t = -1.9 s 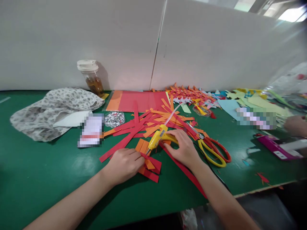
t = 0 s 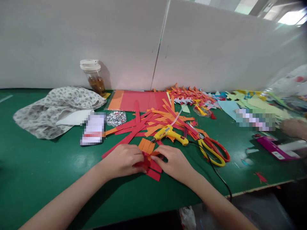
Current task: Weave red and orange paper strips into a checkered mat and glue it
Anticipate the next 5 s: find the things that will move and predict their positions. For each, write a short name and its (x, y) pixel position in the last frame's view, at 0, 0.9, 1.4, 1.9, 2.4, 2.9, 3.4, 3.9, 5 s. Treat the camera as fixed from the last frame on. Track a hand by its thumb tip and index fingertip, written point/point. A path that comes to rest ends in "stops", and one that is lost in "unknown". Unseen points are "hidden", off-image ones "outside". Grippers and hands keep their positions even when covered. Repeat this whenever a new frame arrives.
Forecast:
yellow hot glue gun: (168, 132) (168, 132) (168, 132) (168, 132) (168, 132) (168, 132) (168, 131) (168, 132) (171, 124)
right hand: (154, 157)/(155, 158) (151, 152)/(154, 156) (152, 152)/(155, 156) (153, 162)/(149, 155) (155, 161)/(150, 151) (155, 160)/(151, 152) (171, 133)/(172, 125) (171, 138)/(175, 134) (172, 133)/(179, 131)

